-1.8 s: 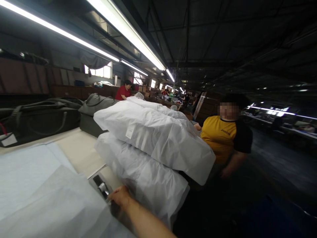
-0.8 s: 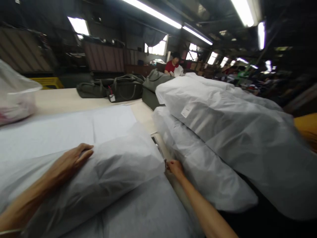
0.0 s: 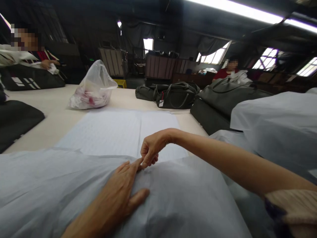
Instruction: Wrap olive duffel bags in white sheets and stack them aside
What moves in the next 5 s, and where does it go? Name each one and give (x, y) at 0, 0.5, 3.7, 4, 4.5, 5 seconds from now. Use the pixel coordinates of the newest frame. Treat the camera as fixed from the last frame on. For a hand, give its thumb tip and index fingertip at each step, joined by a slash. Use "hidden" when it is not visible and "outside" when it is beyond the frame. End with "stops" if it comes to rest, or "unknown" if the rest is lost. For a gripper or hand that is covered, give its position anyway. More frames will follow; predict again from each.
olive duffel bag wrapped in white sheet: (124, 198) (135, 186) (72, 231) (59, 230) (46, 202) (50, 198)
left hand: (143, 187)/(144, 162) (144, 192)/(149, 167) (65, 165)/(70, 162) (67, 161)/(67, 161) (70, 161)/(61, 165) (67, 163)/(68, 164)

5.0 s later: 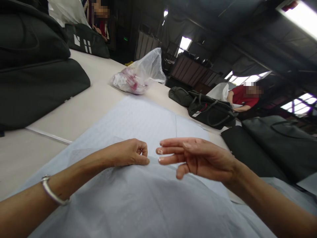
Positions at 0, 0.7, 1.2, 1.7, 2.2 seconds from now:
olive duffel bag wrapped in white sheet: (139, 205) (138, 206) (138, 206) (142, 207) (145, 198)
left hand: (149, 163)/(143, 162) (148, 162)/(144, 162) (149, 162)/(145, 161) (151, 189)/(158, 174) (144, 202)/(156, 177)
right hand: (182, 146)/(164, 145) (179, 175)/(159, 149) (176, 179)/(155, 162) (174, 182)/(154, 166) (169, 163)/(153, 164)

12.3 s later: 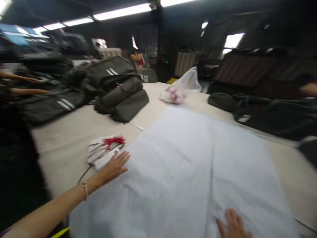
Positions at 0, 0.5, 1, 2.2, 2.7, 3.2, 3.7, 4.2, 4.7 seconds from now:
thin white wrapping sheet: (173, 182) (183, 181) (186, 164) (178, 174) (180, 169) (177, 167) (180, 164) stops
left hand: (131, 168)/(135, 158) (157, 174)/(160, 166) (164, 160)/(164, 156) (166, 179)/(169, 171) (187, 162)/(191, 155) (172, 153)/(173, 152) (180, 170)/(186, 163) (184, 179)/(191, 168) (193, 155)/(195, 153)

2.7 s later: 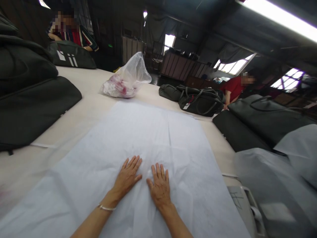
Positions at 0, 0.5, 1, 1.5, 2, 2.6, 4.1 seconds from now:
thin white wrapping sheet: (131, 185) (128, 184) (131, 178) (133, 175) (133, 174) (137, 170) (136, 173)
left hand: (139, 171)/(142, 160) (116, 173)/(119, 168) (131, 190)/(137, 177) (138, 199)/(144, 178) (144, 160)/(146, 156) (151, 156)/(151, 152) (150, 162)/(149, 150)
right hand: (150, 177)/(152, 165) (149, 174)/(151, 162) (150, 168)/(153, 157) (154, 158)/(157, 149) (152, 152)/(152, 145) (152, 153)/(151, 147) (158, 154)/(157, 145)

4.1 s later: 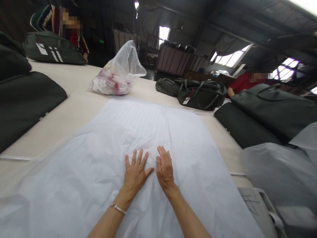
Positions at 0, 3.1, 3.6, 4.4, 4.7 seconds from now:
thin white wrapping sheet: (134, 182) (134, 190) (133, 191) (133, 183) (134, 185)

